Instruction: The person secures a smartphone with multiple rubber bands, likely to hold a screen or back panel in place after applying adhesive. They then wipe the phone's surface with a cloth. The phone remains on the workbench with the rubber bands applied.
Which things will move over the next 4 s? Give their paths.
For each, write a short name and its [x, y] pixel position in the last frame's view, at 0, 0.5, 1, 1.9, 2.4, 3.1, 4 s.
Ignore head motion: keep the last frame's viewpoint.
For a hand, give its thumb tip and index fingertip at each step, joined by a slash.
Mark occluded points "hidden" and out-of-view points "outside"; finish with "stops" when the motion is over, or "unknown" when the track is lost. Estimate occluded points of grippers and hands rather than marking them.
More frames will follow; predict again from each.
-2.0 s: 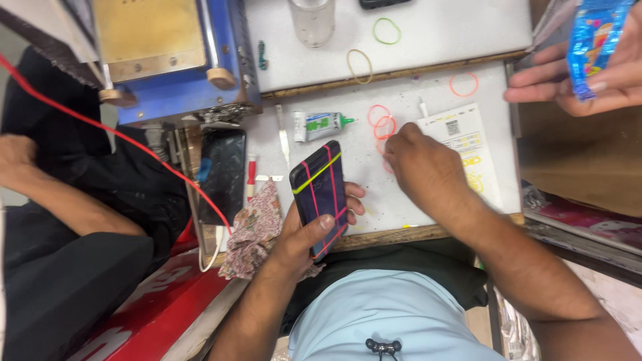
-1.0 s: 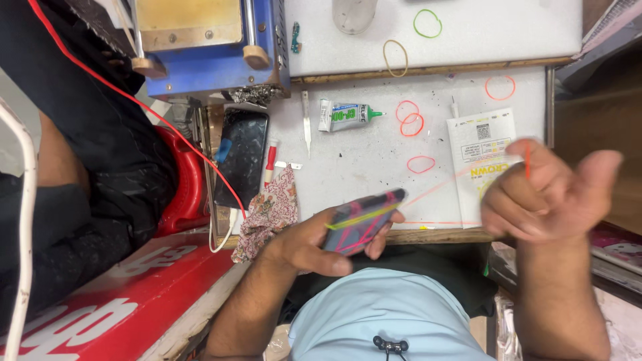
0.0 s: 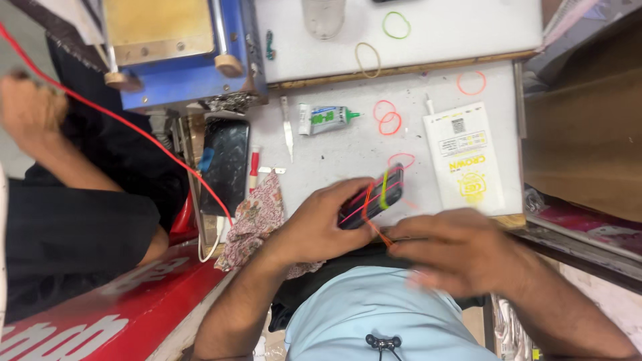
smartphone wrapped in rubber bands: [371, 198] [390, 222] [401, 256] [364, 217] [380, 185] [384, 199] [346, 190]
orange rubber band: [373, 221] [383, 222] [396, 252] [364, 201] [377, 194] [400, 200] [372, 214]
left hand: [378, 237]/[378, 188] [374, 252]/[380, 192] [381, 275]/[402, 213] [349, 219]/[397, 229] [393, 213]/[375, 150] [373, 234]/[361, 168] [355, 201]/[347, 174]
right hand: [426, 277]/[416, 250] [466, 251]/[401, 192] [517, 192]/[430, 188] [429, 200]/[406, 202] [401, 217]/[395, 206] [412, 202]/[417, 165] [388, 210]/[394, 190]

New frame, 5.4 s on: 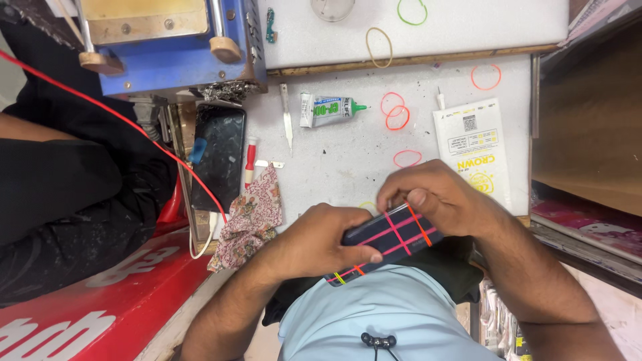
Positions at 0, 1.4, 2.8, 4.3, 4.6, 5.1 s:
smartphone wrapped in rubber bands: [384, 244] [326, 180] [377, 165] [319, 163] [322, 161] [376, 224]
orange rubber band: [357, 268] [317, 211] hidden [309, 192] [315, 191] [345, 245]
orange-red rubber band: [392, 104] [412, 107] [360, 220] [326, 139] [328, 129] [400, 215]
orange-red rubber band: [397, 117] [397, 117] [397, 117] [397, 117] [388, 124] [417, 159]
left hand: [375, 259]/[365, 239] [319, 203]/[320, 175] [347, 191]/[354, 171] [315, 185]/[311, 164] [319, 181]/[317, 163] [348, 242]/[372, 214]
right hand: [415, 197]/[388, 202] [416, 115]/[408, 112] [397, 280]/[379, 229] [410, 157]/[412, 148] [386, 137]/[390, 132] [388, 203]/[381, 205]

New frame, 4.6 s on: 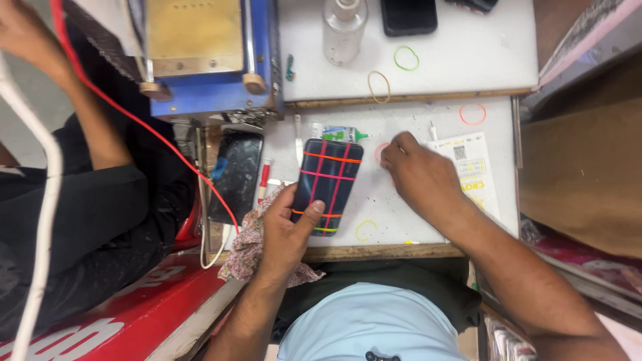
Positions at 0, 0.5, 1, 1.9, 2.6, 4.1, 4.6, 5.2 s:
smartphone wrapped in rubber bands: [326, 187] [374, 245] [279, 242] [377, 191] [383, 202] [381, 196] [359, 205] [364, 192]
orange rubber band: [319, 214] [346, 265] [270, 271] hidden hidden [354, 224] [356, 185] [365, 180]
orange-red rubber band: [332, 157] [396, 234] [283, 221] [397, 179] hidden [403, 178] [370, 254] [356, 237]
orange-red rubber band: [383, 153] [409, 181] [434, 210] [356, 225] [377, 208] [371, 208] [367, 212] [364, 204]
left hand: [323, 204]/[321, 188] [348, 259]/[371, 235] [261, 258]/[283, 217] [344, 219]/[353, 203] [352, 222]/[362, 206] [365, 218]/[346, 194] [350, 215]/[350, 210] [385, 243]/[353, 176]
right hand: [384, 167]/[387, 163] [386, 227]/[380, 229] [623, 175]/[560, 198] [378, 294]/[365, 244] [491, 219]/[403, 195] [397, 206]/[395, 185] [389, 225]/[378, 195] [386, 217]/[389, 201]

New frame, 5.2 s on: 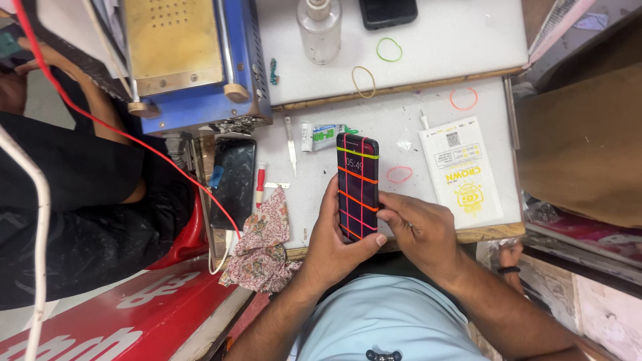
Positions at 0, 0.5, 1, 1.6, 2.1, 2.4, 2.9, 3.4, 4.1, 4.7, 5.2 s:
smartphone wrapped in rubber bands: [358, 189] [366, 190] [382, 200] [373, 185] [365, 192] [371, 192] [387, 198] [388, 192] [348, 195] [344, 203] [342, 215]
orange rubber band: [358, 176] [368, 179] [384, 181] [376, 172] [367, 184] [371, 185] [386, 195] [400, 189] [357, 184] [344, 189] [344, 206]
orange-red rubber band: [353, 235] [356, 235] [378, 246] [366, 231] [352, 235] [359, 235] hidden hidden hidden [345, 251] [334, 265]
orange-red rubber band: [358, 201] [364, 202] [379, 206] [371, 193] [362, 202] [366, 204] [373, 209] [378, 202] [345, 199] [343, 211] [338, 227]
pink rubber band: [399, 174] [399, 174] [399, 174] [399, 174] [399, 174] [399, 174] [399, 174] [399, 174] [399, 174] [403, 202] [440, 195]
left hand: [383, 238]/[347, 173] [387, 236]/[340, 171] [348, 214]/[347, 196] [363, 221]/[336, 172] [383, 234]/[336, 169] [383, 230]/[337, 171] [377, 222]/[349, 181] [368, 226]/[345, 189] [348, 236]/[326, 190] [345, 213]/[352, 192] [338, 234]/[349, 205]
right hand: [382, 212]/[384, 195] [392, 207]/[390, 192] [403, 199]/[386, 175] [395, 203]/[384, 173] [392, 204]/[374, 191] [397, 204]/[377, 195] [429, 209]/[406, 180] [440, 191]/[416, 173] [413, 194]/[412, 178] [411, 195]/[404, 197] [551, 155]/[517, 171]

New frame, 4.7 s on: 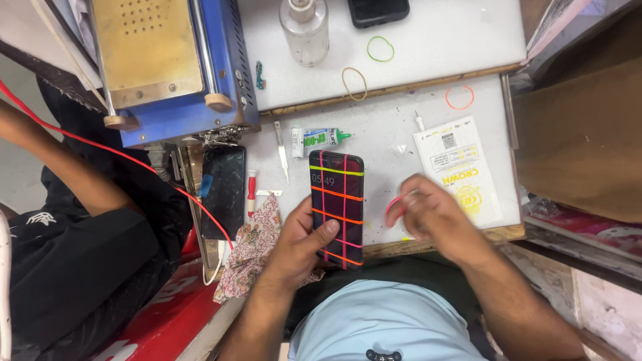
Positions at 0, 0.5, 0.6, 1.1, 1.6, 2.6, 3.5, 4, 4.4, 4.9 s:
smartphone wrapped in rubber bands: [337, 209] [336, 221] [357, 225] [390, 234] [357, 192] [360, 201] [340, 187] [308, 180] [309, 181] [309, 210]
orange rubber band: [337, 194] [337, 211] [359, 213] [393, 225] [356, 189] [360, 201] [340, 183] [304, 171] [304, 170] [307, 204]
orange-red rubber band: [340, 258] [329, 272] [346, 271] [373, 282] hidden hidden [355, 235] [340, 223] [339, 226] [337, 244]
orange-red rubber band: [337, 217] [332, 233] [353, 234] [382, 244] [347, 212] [353, 219] [343, 205] [316, 191] [314, 192] [318, 220]
pink rubber band: [397, 204] [435, 196] [441, 190] [429, 183] [389, 173] [385, 165] [365, 199] [339, 204] [328, 183] [330, 225]
left hand: [339, 219]/[346, 195] [332, 241]/[343, 209] [349, 241]/[358, 216] [379, 251]/[385, 226] [352, 216]/[344, 193] [355, 221]/[346, 197] [347, 211]/[336, 190] [317, 199]/[302, 180] [317, 199]/[307, 180] [307, 218]/[299, 186]
right hand: [405, 197]/[399, 198] [547, 153]/[513, 170] [538, 160]/[497, 149] [461, 178]/[432, 191] [371, 194]/[388, 155] [392, 164]/[385, 156] [365, 201]/[369, 177] [354, 236]/[352, 181] [369, 225]/[352, 182] [345, 259]/[332, 231]

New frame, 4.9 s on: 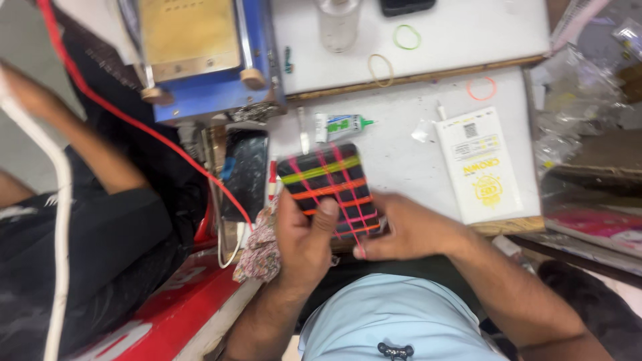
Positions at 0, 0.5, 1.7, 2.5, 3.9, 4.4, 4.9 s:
smartphone wrapped in rubber bands: [331, 195] [341, 190] [345, 162] [357, 185] [397, 199] [405, 197] [404, 200]
orange rubber band: [329, 189] [334, 181] [334, 151] [349, 177] [373, 192] [380, 193] [384, 198]
orange-red rubber band: [357, 230] [381, 223] [377, 207] [389, 224] [449, 208] [456, 206] [453, 204]
orange-red rubber band: [339, 206] [346, 194] [352, 168] [364, 194] [398, 199] [406, 198] [409, 200]
pink rubber band: [349, 213] [343, 189] [347, 161] [359, 183] [397, 200] [405, 201] [404, 203]
left hand: [333, 198]/[325, 168] [339, 191]/[334, 160] [337, 170]/[333, 149] [304, 190]/[310, 165] [350, 202]/[338, 183] [354, 201]/[357, 183] [344, 227]/[332, 208]
right hand: [363, 247]/[350, 220] [464, 181]/[387, 183] [409, 219]/[401, 211] [400, 224]/[392, 200] [430, 226]/[450, 180] [426, 218]/[456, 173] [459, 205]/[452, 171]

